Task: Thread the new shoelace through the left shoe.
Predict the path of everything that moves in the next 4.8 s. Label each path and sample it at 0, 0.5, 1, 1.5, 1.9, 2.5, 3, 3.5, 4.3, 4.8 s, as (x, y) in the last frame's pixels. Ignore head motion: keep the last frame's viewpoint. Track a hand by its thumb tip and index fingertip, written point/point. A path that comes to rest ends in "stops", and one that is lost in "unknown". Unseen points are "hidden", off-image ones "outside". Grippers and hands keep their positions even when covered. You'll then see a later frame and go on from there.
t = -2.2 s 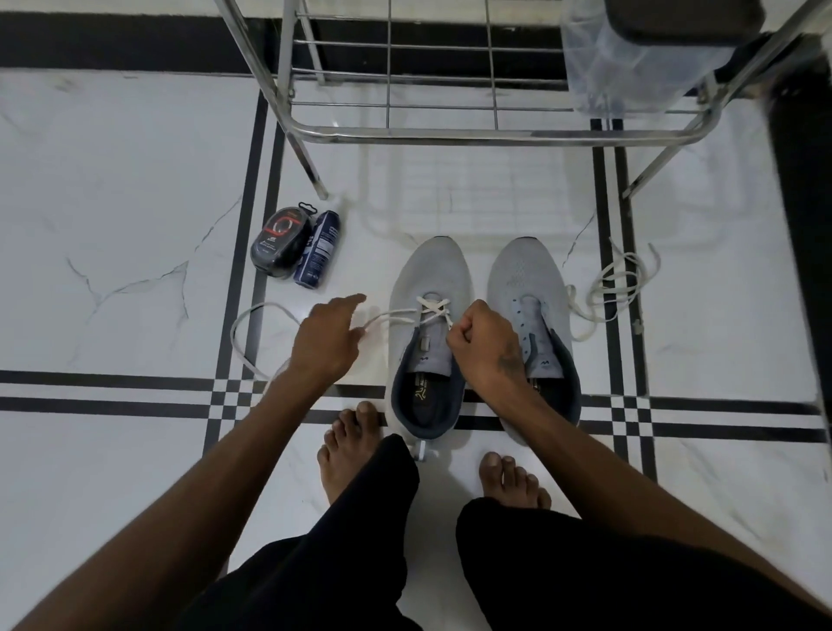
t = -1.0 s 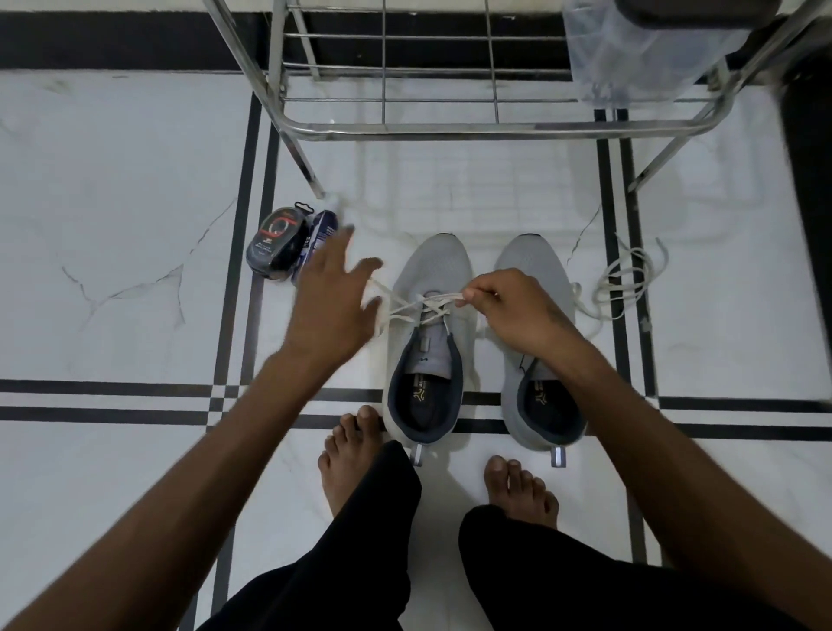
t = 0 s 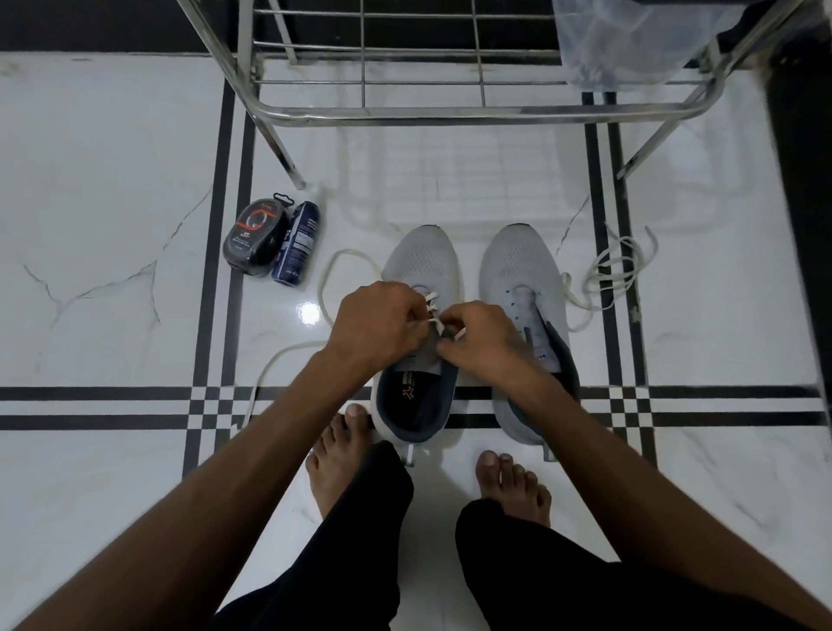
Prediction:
white shoelace: (430, 312) (434, 316) (430, 307) (419, 307) (413, 306) (432, 311) (415, 306) (429, 311) (409, 299) (411, 311)
left hand: (429, 319)/(428, 317) (428, 324)/(422, 327) (426, 318)/(423, 324) (382, 338)/(363, 341) (396, 337)/(373, 340) (383, 331)/(366, 336) (382, 329)/(366, 336) (387, 324)/(371, 331) (383, 303)/(387, 325) (402, 317)/(405, 330)
right hand: (439, 342)/(440, 339) (450, 345)/(429, 325) (444, 315)/(437, 325) (551, 281)/(550, 284) (446, 320)/(444, 309) (625, 299)/(618, 311) (439, 314)/(441, 318) (499, 328)/(505, 350) (464, 277)/(488, 197) (400, 337)/(388, 308)

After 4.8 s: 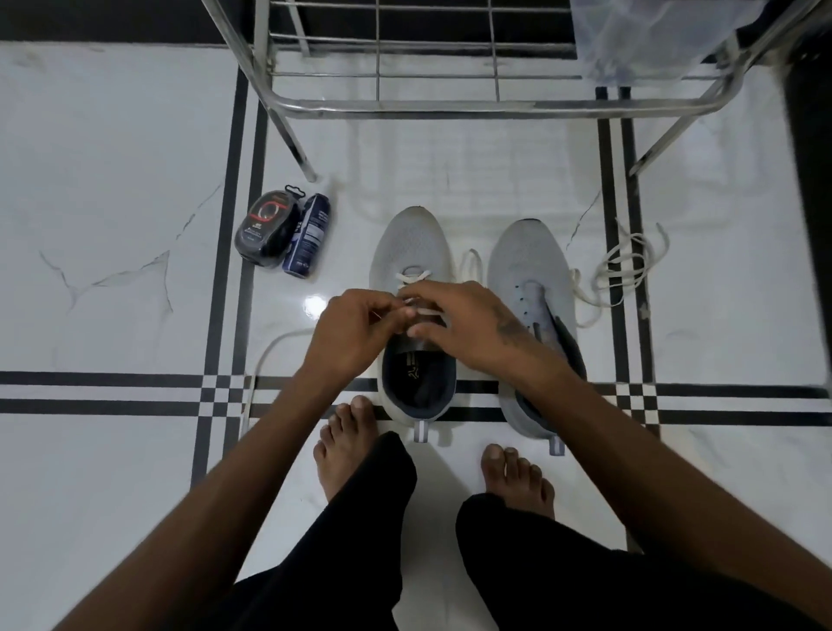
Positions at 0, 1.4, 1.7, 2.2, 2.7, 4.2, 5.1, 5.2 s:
white shoelace: (421, 304) (411, 297) (403, 299) (407, 297) (404, 308) (361, 313) (432, 296) (437, 300)
left hand: (412, 310)/(415, 323) (378, 304)/(382, 310) (311, 296)/(323, 293) (358, 328)/(359, 297) (288, 348)/(285, 353) (340, 254)/(341, 234) (417, 306)/(426, 300) (425, 309)/(433, 305)
right hand: (410, 330)/(398, 301) (412, 324)/(412, 290) (456, 335)/(453, 317) (442, 319)/(455, 316) (467, 316)/(474, 325) (353, 331)/(354, 318) (442, 309)/(455, 309) (443, 343)/(448, 326)

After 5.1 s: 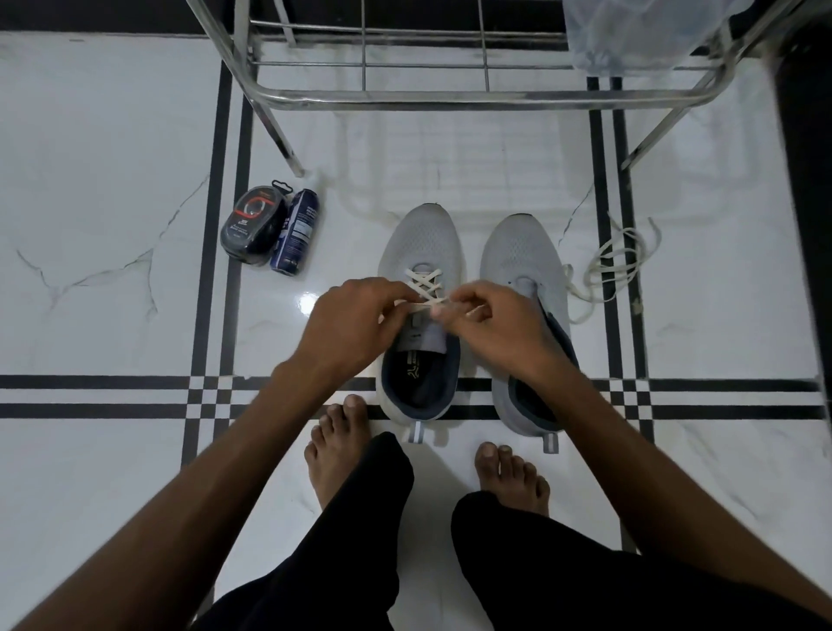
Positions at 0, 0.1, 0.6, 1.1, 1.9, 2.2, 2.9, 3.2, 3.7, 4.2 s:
white shoelace: (422, 293) (428, 297) (427, 288) (427, 287) (423, 292) (431, 305) (434, 304) (430, 300) (422, 310) (413, 304)
left hand: (407, 303)/(417, 298) (416, 307)/(424, 302) (424, 322)/(416, 328) (436, 314)/(426, 325) (389, 334)/(374, 307) (388, 330)/(366, 308) (378, 328)/(357, 290) (400, 320)/(383, 293) (386, 340)/(391, 351) (386, 320)/(382, 315)
right hand: (433, 306)/(447, 306) (435, 341)/(440, 323) (456, 334)/(447, 317) (454, 334)/(446, 316) (528, 264)/(527, 266) (662, 237)/(653, 231) (584, 291)/(582, 303) (482, 329)/(482, 359) (488, 277)/(483, 290) (422, 321)/(410, 310)

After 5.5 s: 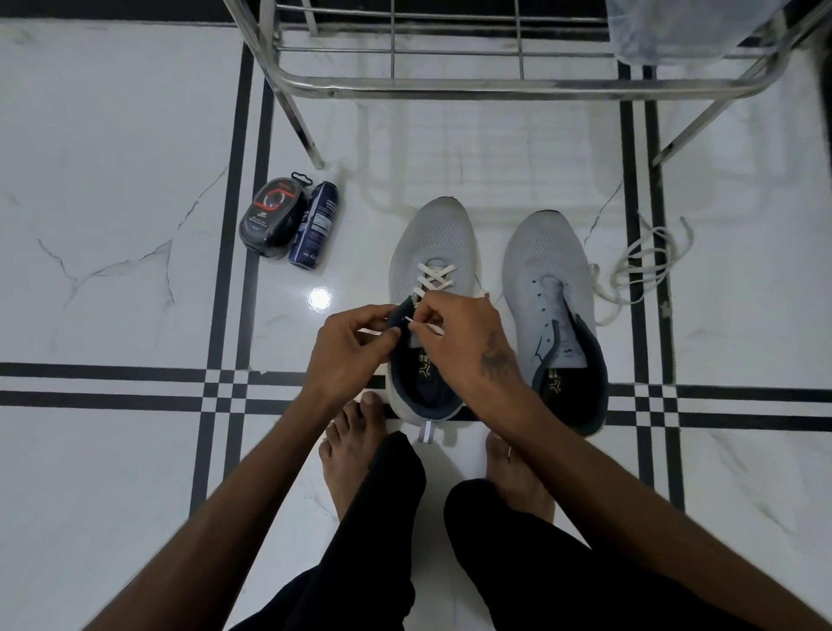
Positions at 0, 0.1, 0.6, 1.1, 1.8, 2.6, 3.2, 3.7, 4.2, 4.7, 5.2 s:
white shoelace: (430, 285) (430, 284) (428, 268) (436, 270) (425, 266) (412, 292) (411, 291) (406, 292) (361, 294) (402, 299) (425, 285)
left hand: (393, 332)/(403, 308) (393, 331)/(404, 308) (388, 320)/(404, 300) (404, 319)/(416, 309) (397, 320)/(408, 309) (215, 325)/(225, 320) (360, 324)/(361, 330) (370, 318)/(362, 316) (333, 236)/(343, 216) (328, 302)/(295, 254) (433, 324)/(434, 321)
right hand: (412, 319)/(416, 322) (414, 319)/(415, 324) (418, 319)/(421, 302) (427, 322)/(417, 294) (427, 311)/(427, 299) (469, 332)/(476, 316) (470, 333)/(474, 315) (453, 319)/(448, 299) (359, 319)/(376, 301) (438, 328)/(426, 333) (440, 309)/(460, 301)

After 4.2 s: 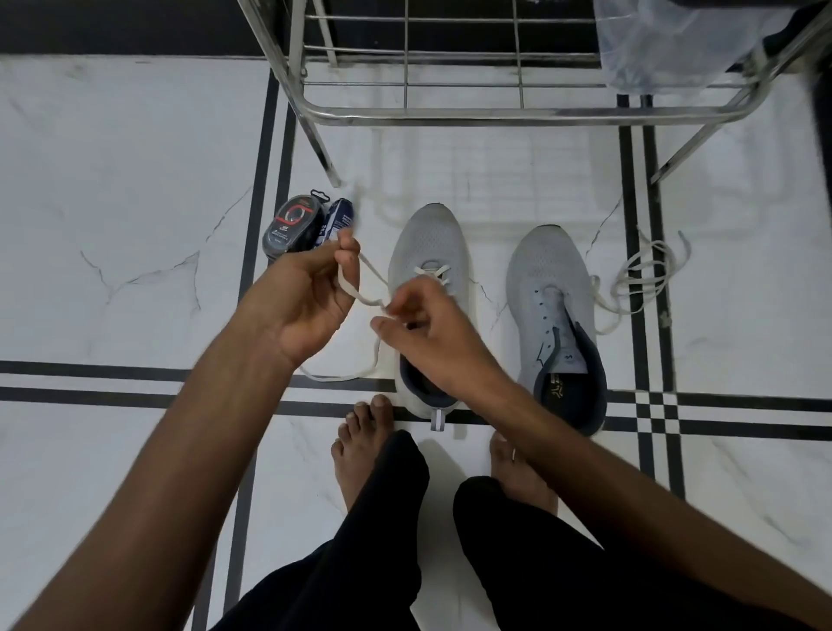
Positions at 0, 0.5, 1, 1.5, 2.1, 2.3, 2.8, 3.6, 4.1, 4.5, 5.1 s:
grey sneaker: (432, 308) (432, 308) (432, 308) (434, 309) (438, 311) (436, 309) (438, 307) (439, 310) (439, 309) (439, 312) (443, 347)
white shoelace: (374, 299) (411, 305) (433, 292) (437, 290) (439, 292) (437, 288) (442, 279) (483, 303) (499, 301) (450, 311) (451, 323)
left hand: (350, 246)/(360, 229) (344, 308)/(314, 264) (440, 328)/(441, 326) (449, 325)/(440, 328) (447, 327)/(439, 334) (440, 324)/(429, 337) (464, 339)/(448, 292) (454, 343)/(447, 313) (450, 343)/(449, 298) (378, 302)/(371, 321) (391, 216)/(385, 216)
right hand: (372, 322)/(388, 306) (445, 332)/(433, 337) (446, 315)/(465, 308) (467, 328)/(460, 319) (479, 326)/(461, 322) (468, 325)/(457, 321) (469, 318)/(464, 321) (634, 144)/(618, 148) (696, 62)/(680, 82) (622, 61)/(609, 74) (514, 81)/(495, 84)

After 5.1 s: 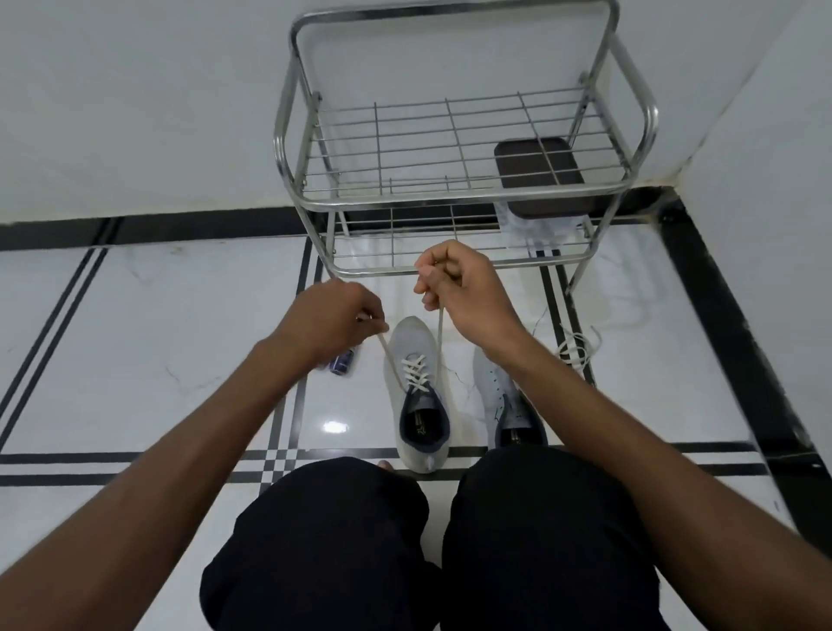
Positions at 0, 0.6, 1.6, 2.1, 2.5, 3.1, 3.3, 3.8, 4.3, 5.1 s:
grey sneaker: (417, 394) (417, 399) (416, 377) (416, 377) (416, 377) (416, 377) (416, 377) (414, 384) stops
left hand: (384, 323)/(381, 323) (400, 286)/(395, 289) (407, 353)/(415, 364) (419, 370)/(429, 359) (333, 372)/(333, 378) (411, 392)/(412, 375) (384, 385)/(384, 386) (385, 370)/(396, 380) (421, 379)/(427, 363) (415, 372)/(406, 349)
right hand: (427, 270)/(421, 270) (409, 268)/(403, 265) (426, 336)/(431, 328) (421, 352)/(421, 340) (488, 362)/(487, 350) (445, 384)/(444, 371) (451, 387)/(449, 384) (432, 365)/(427, 373) (421, 376)/(412, 373) (426, 383)/(422, 380)

